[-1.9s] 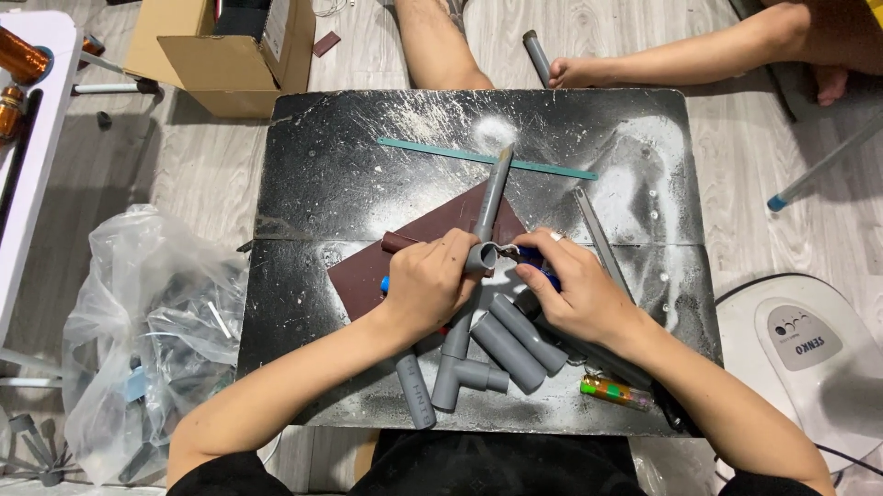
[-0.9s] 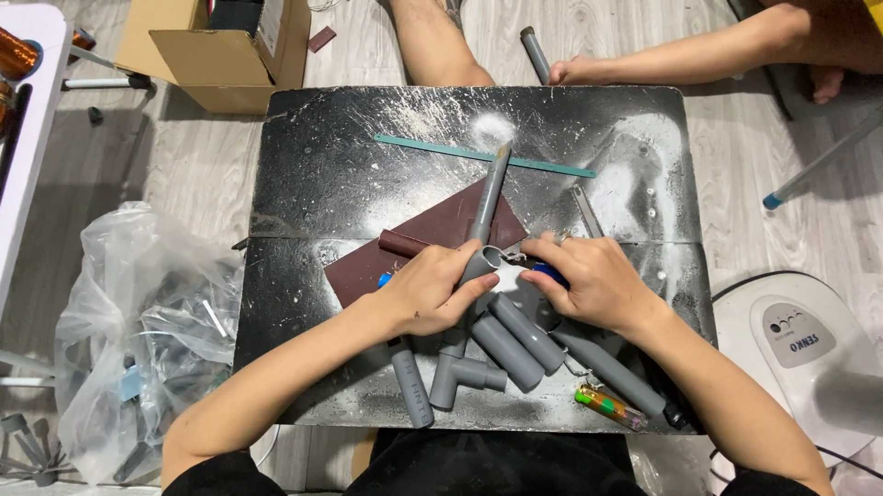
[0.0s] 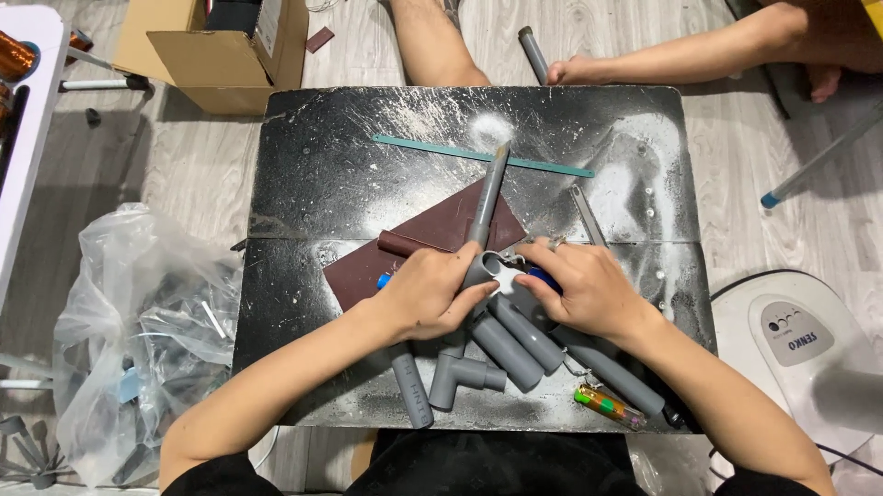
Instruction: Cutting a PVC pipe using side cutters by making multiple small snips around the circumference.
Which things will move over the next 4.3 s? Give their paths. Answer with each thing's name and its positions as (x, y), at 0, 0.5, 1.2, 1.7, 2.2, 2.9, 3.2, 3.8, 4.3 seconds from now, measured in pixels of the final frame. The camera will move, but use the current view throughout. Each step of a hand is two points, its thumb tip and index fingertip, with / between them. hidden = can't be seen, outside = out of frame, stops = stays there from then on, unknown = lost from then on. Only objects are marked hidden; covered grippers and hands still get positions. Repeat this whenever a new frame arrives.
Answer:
short gray PVC pipe piece: (477, 270) (481, 269) (481, 273) (473, 281) (480, 253) (486, 254) (479, 257) (487, 254) (480, 265)
left hand: (489, 285)/(478, 267) (484, 276)/(473, 256) (484, 287)/(476, 260) (485, 293)/(477, 294) (492, 265)/(484, 238) (486, 264)/(479, 236) (489, 269)/(484, 252) (486, 263)/(481, 238) (488, 277)/(484, 253)

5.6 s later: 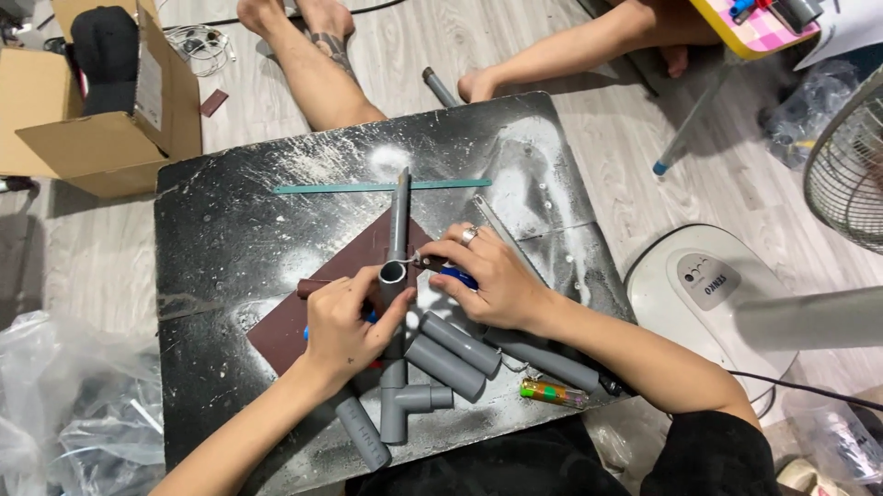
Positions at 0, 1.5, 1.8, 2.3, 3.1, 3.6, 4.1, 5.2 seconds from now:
short gray PVC pipe piece: (390, 284) (389, 308) (393, 313) (388, 300) (396, 292) (399, 292) (403, 298) (395, 316)
blue-handled side cutters: (450, 273) (448, 297) (447, 314) (455, 283) (460, 282) (455, 281) (454, 290) (451, 298)
left hand: (408, 289)/(391, 281) (402, 321)/(405, 306) (406, 332)/(408, 302) (404, 312)/(397, 288) (408, 300)/(395, 276) (409, 302)/(404, 278) (420, 311)/(407, 278) (405, 328)/(394, 319)
right hand: (431, 277)/(422, 252) (447, 295)/(435, 310) (454, 294)/(433, 324) (445, 287)/(425, 284) (438, 287)/(428, 265) (439, 290)/(429, 267) (439, 296)/(431, 275) (441, 311)/(427, 287)

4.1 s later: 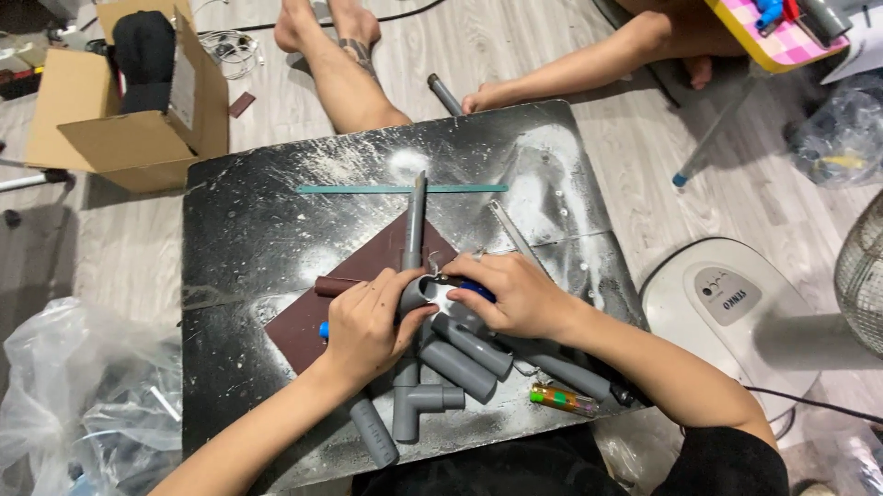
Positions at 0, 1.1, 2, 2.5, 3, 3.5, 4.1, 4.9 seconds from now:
short gray PVC pipe piece: (417, 293) (409, 309) (411, 301) (413, 303) (412, 311) (412, 321) (417, 312) (406, 301)
blue-handled side cutters: (466, 287) (463, 295) (467, 293) (461, 295) (462, 305) (463, 305) (468, 296) (472, 282)
left hand: (433, 306)/(421, 274) (418, 321)/(407, 313) (424, 316)/(410, 287) (423, 318)/(410, 298) (423, 326)/(413, 308) (427, 329)/(412, 331) (434, 323)/(428, 309) (419, 307)/(418, 282)
right hand: (451, 293)/(444, 272) (453, 306)/(439, 284) (451, 299)/(440, 282) (448, 300)/(439, 277) (446, 309)/(439, 289) (447, 312)/(442, 287) (451, 305)/(445, 274) (450, 291)/(450, 266)

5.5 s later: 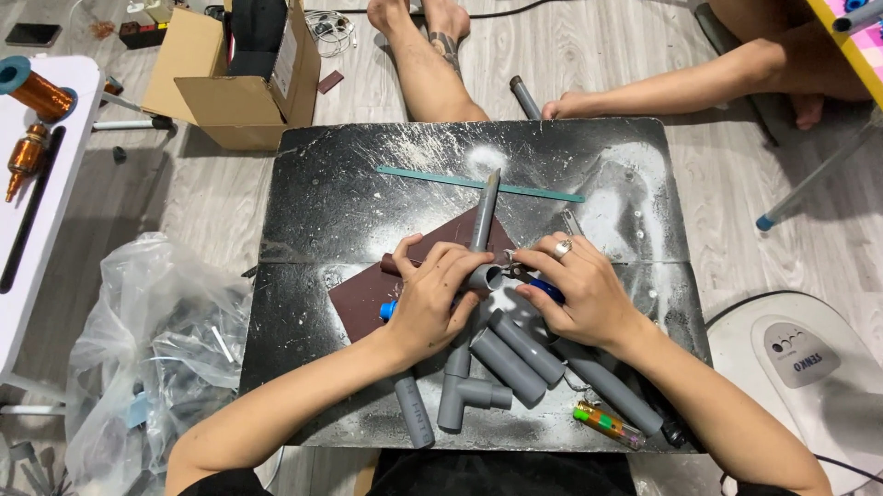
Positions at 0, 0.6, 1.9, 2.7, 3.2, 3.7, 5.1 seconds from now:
left hand: (486, 287)/(492, 254) (480, 282)/(492, 258) (488, 296)/(484, 277) (494, 312)/(493, 306) (489, 289)/(490, 265) (482, 298)/(478, 278) (488, 309)/(478, 287)
right hand: (517, 282)/(511, 255) (513, 283)/(512, 259) (508, 288)/(505, 265) (518, 300)/(508, 278) (516, 287)/(510, 265) (515, 293)/(512, 276) (510, 297)/(507, 280)

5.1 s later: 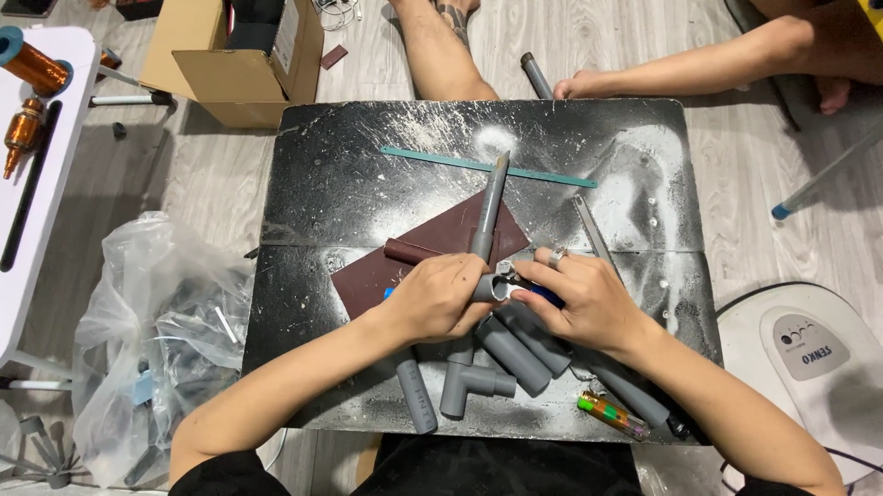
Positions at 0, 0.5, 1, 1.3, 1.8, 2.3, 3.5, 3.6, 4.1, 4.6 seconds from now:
left hand: (494, 301)/(485, 277) (490, 312)/(481, 301) (498, 311)/(487, 289) (494, 303)/(484, 280) (492, 302)/(485, 283) (494, 313)/(478, 322) (491, 300)/(482, 272) (491, 308)/(479, 281) (494, 302)/(487, 276) (494, 314)/(481, 290)
right hand: (518, 288)/(514, 270) (521, 299)/(516, 278) (520, 298)/(512, 271) (515, 297)/(514, 273) (515, 293)/(514, 270) (519, 307)/(515, 282) (519, 294)/(517, 271) (520, 300)/(515, 274) stops

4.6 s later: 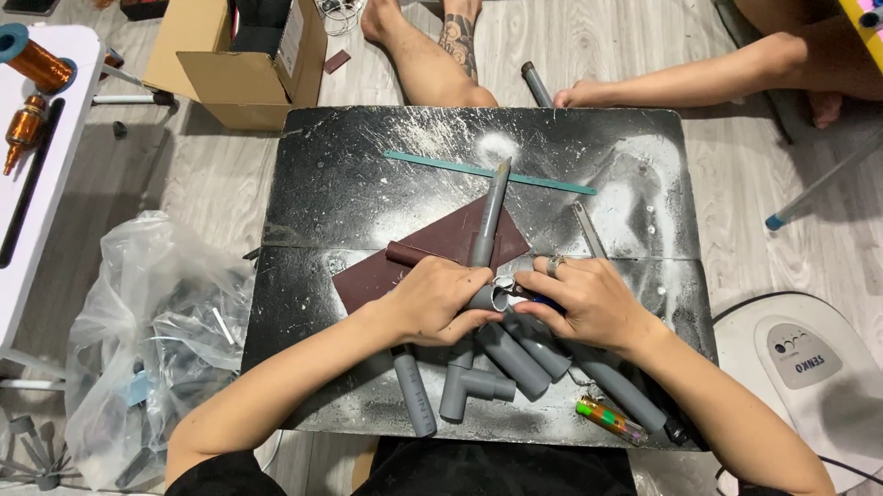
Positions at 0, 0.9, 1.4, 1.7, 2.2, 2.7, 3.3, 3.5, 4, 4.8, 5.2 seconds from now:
short gray PVC pipe piece: (484, 298) (488, 287) (489, 288) (487, 272) (473, 254) (475, 258) (478, 265) (479, 262) stops
blue-handled side cutters: (538, 298) (539, 291) (542, 291) (545, 283) (557, 263) (550, 262) (543, 259) (549, 267) (538, 270) (531, 270) (540, 266)
left hand: (495, 315)/(482, 292) (496, 302)/(488, 276) (494, 303)/(487, 278) (482, 264)/(484, 249) (480, 263)/(479, 234) (480, 268)/(486, 239) (482, 274)/(485, 246) (485, 269)/(485, 242) (494, 268)/(487, 240) stops
right hand: (519, 304)/(516, 281) (521, 294)/(518, 268) (522, 296)/(518, 283) (524, 283)/(516, 284) (538, 268)/(535, 255) (533, 266)/(533, 246) (527, 266)/(526, 243) (532, 269)/(525, 240) (528, 270)/(519, 241) (523, 272)/(517, 248) (527, 267)/(524, 243)

